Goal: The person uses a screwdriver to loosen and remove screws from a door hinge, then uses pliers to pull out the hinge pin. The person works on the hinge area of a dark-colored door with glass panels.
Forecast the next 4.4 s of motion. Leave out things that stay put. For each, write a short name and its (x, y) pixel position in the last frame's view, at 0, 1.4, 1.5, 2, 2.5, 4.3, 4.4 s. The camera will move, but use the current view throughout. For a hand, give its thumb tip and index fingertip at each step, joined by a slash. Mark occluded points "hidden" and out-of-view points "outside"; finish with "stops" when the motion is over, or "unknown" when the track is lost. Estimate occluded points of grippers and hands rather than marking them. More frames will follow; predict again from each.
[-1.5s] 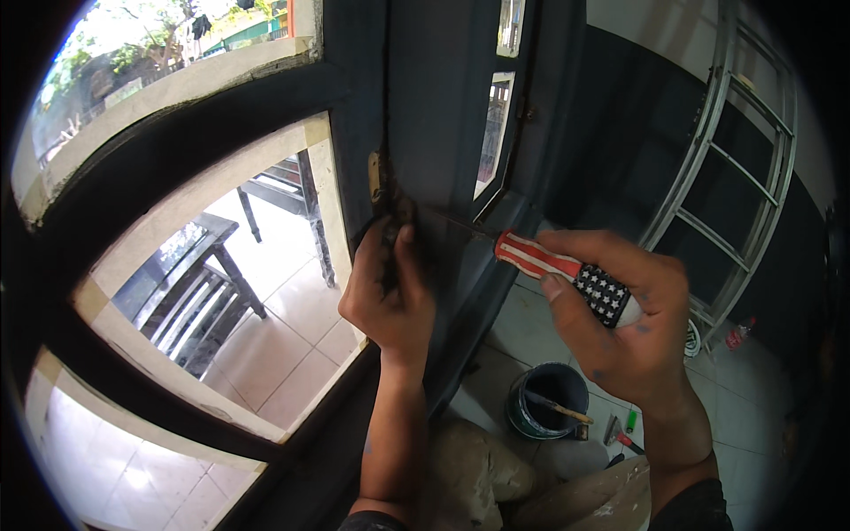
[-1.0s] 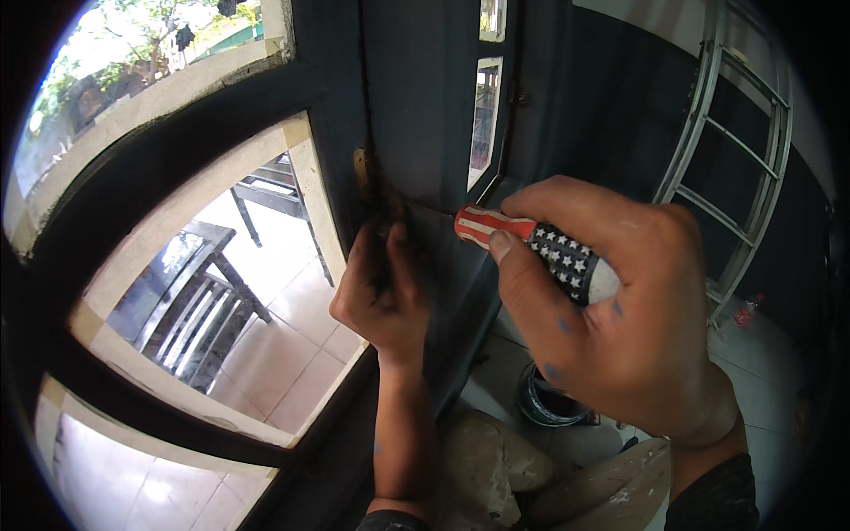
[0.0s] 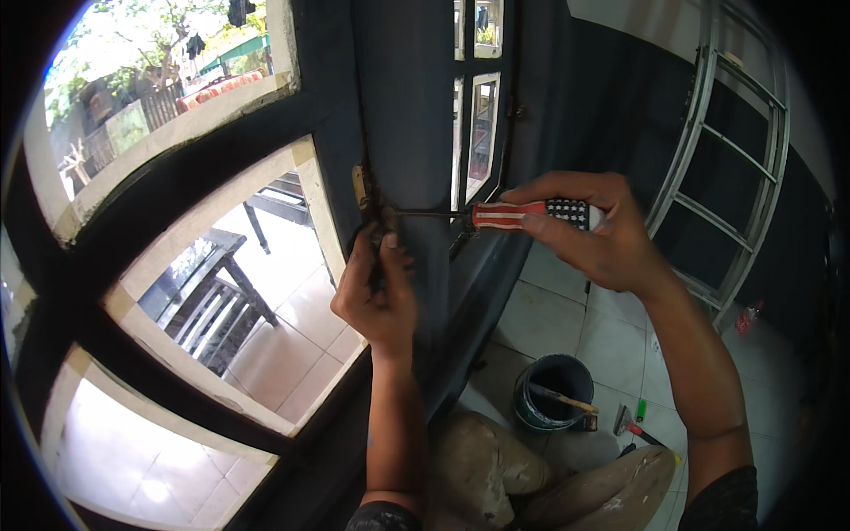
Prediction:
American flag pattern screwdriver: (497, 215) (568, 301) (567, 332) (582, 400) (576, 406) (467, 294) (467, 294)
dark metal window latch: (381, 224) (443, 224) (443, 224) (373, 236) stops
left hand: (381, 240)/(368, 226) (585, 311)/(548, 271) (481, 304)/(451, 271) (375, 233)/(365, 217) (371, 226)/(361, 221) (429, 284)/(451, 280) (426, 284)/(449, 280)
right hand: (523, 227)/(506, 206) (567, 312)/(580, 301) (588, 339)/(599, 335) (596, 399)/(593, 406) (579, 412)/(579, 413) (485, 322)/(491, 286) (483, 322)/(490, 286)

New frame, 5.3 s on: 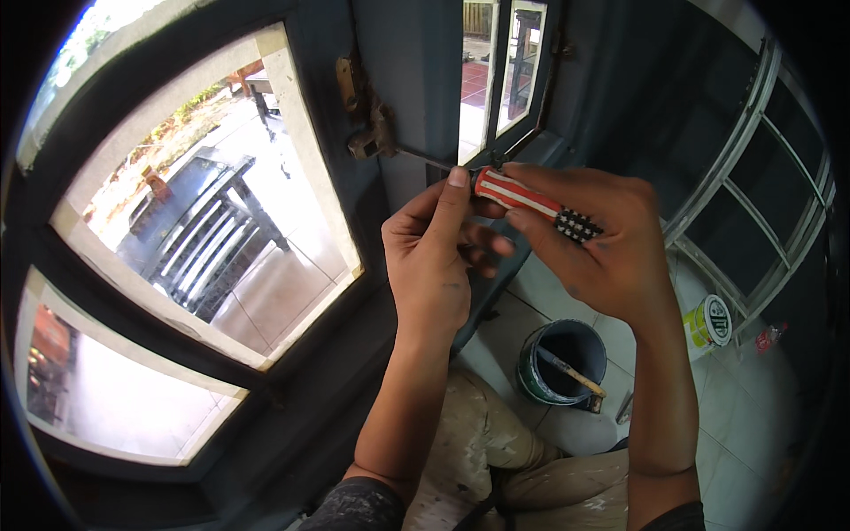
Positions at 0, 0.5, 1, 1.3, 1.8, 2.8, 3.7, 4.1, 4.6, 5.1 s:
American flag pattern screwdriver: (494, 187) (489, 194) (490, 180) (451, 212) (625, 391) (586, 473) (542, 461) (546, 443) (447, 273) (456, 175)
dark metal window latch: (373, 135) (373, 135) (373, 135) (310, 303) (337, 360) (477, 293) (466, 353) stops
left hand: (452, 170)/(489, 185) (441, 165)/(508, 172) (452, 154)/(513, 169) (446, 199)/(480, 199) (453, 399)/(442, 385) (492, 314)/(489, 296) (460, 367)/(463, 352) (480, 377)/(482, 362) (413, 214)/(435, 190) (418, 132)/(441, 176)
right hand: (524, 221)/(511, 167) (492, 212)/(520, 199) (495, 203)/(516, 196) (481, 232)/(494, 214) (625, 404)/(625, 403) (590, 477)/(593, 468) (546, 470)/(553, 465) (542, 459)/(548, 441) (463, 313)/(476, 276) (479, 200)/(479, 186)

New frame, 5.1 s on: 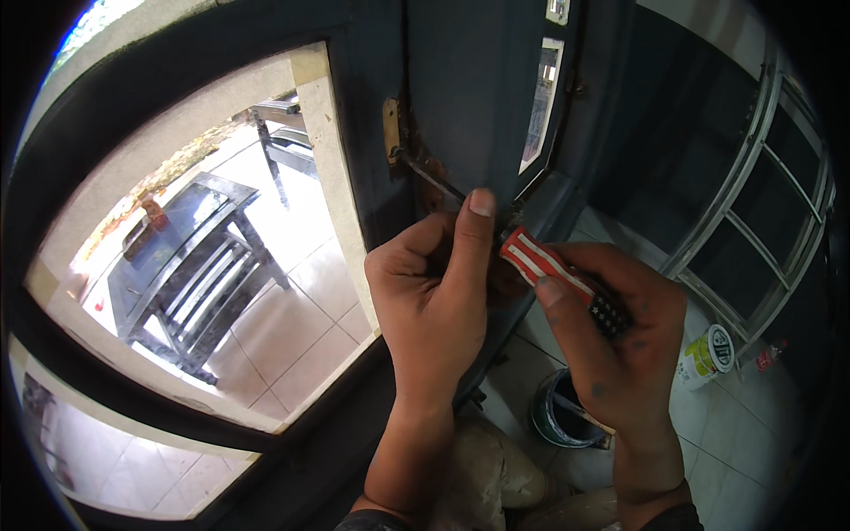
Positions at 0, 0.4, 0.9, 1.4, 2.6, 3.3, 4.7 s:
American flag pattern screwdriver: (518, 250) (507, 239) (507, 236) (508, 227) (514, 229) (498, 232) (541, 210)
left hand: (477, 196)/(495, 245) (474, 187)/(498, 241) (469, 185)/(494, 242) (450, 179)/(487, 216) (461, 183)/(479, 215) (426, 197)/(448, 220) (468, 208)/(454, 212)
right hand: (547, 281)/(542, 263) (544, 276)/(544, 256) (541, 280)/(546, 248) (547, 277)/(546, 242) (540, 268)/(544, 254) (520, 284)/(537, 282) (527, 266)/(552, 238)

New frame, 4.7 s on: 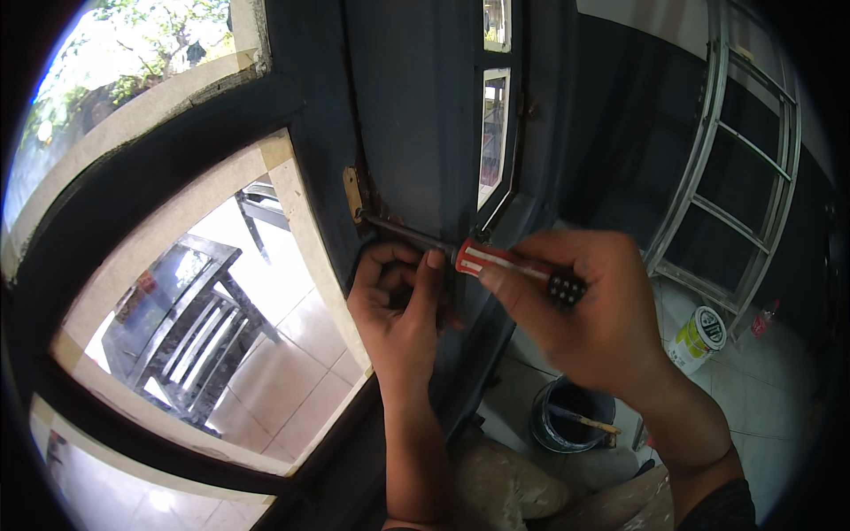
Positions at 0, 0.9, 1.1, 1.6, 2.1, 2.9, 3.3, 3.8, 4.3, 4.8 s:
American flag pattern screwdriver: (474, 259) (647, 398) (629, 391) (616, 415) stops
left hand: (428, 253)/(417, 258) (521, 376)/(514, 376) (498, 476)/(491, 482) (410, 464)/(412, 464) unknown
right hand: (482, 300)/(501, 271) (639, 399)/(650, 400) (622, 396)/(629, 397) (632, 389)/(639, 373) (699, 437)/(702, 425) (676, 441)/(678, 426) (557, 475)/(553, 465) (526, 475)/(523, 469) (489, 493)/(483, 487) (488, 481)/(481, 471)

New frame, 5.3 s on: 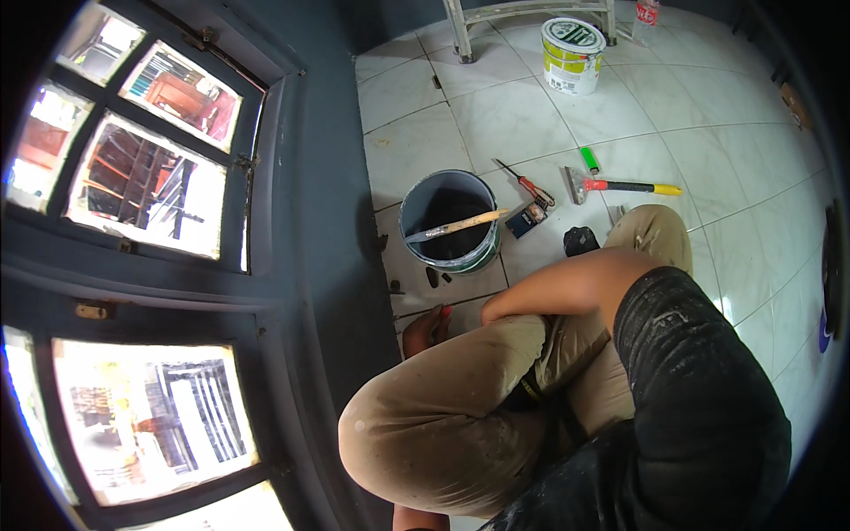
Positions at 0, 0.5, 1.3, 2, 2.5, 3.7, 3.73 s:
yellow and red hand tool: (440, 316) hidden hidden (420, 304) (420, 304) hidden hidden
left hand: (448, 320)/(442, 306) (461, 317)/(459, 301) (446, 370)/(434, 351) (519, 478)/(484, 465) (594, 516)/(574, 505) (492, 492)/(480, 485) (490, 490)/(479, 482)
right hand: (476, 347)/(473, 343) (499, 327)/(502, 322) (714, 279)/(728, 251) (603, 365)/(598, 340) (611, 373)/(607, 347) (610, 363)/(606, 329) (595, 360)/(586, 329)

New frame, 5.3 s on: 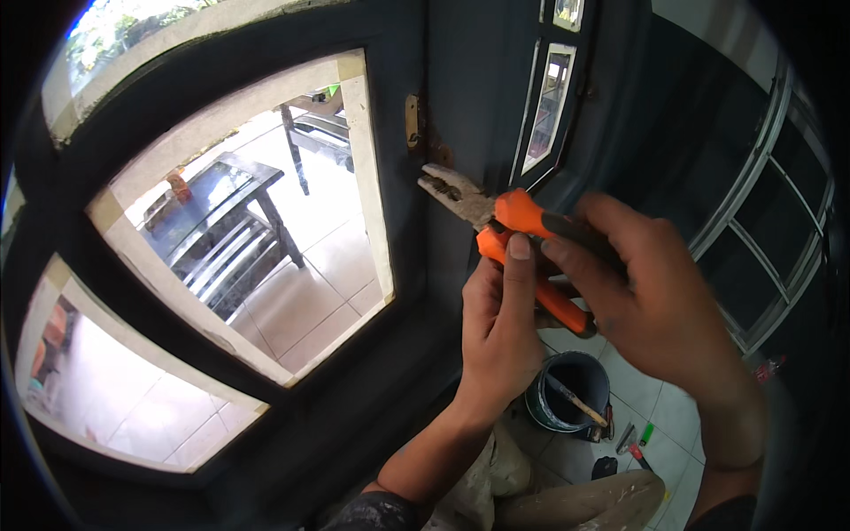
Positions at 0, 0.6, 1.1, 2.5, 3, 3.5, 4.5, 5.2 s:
orange-handled pliers: (511, 228) (500, 185) (494, 172) (446, 181) (656, 406) (560, 413) (499, 180) (476, 165)
left hand: (508, 247)/(557, 256) (473, 185)/(536, 207) (470, 169)/(519, 220) (480, 198)/(492, 143) (684, 462)/(699, 438) (581, 465)/(592, 452) (476, 202)/(513, 212) (463, 179)/(506, 206)
right hand: (561, 252)/(560, 244) (519, 193)/(502, 151) (545, 249)/(533, 146) (493, 265)/(510, 165) (689, 482)/(706, 439) (604, 465)/(613, 434) (540, 266)/(532, 153) (535, 234)/(514, 146)

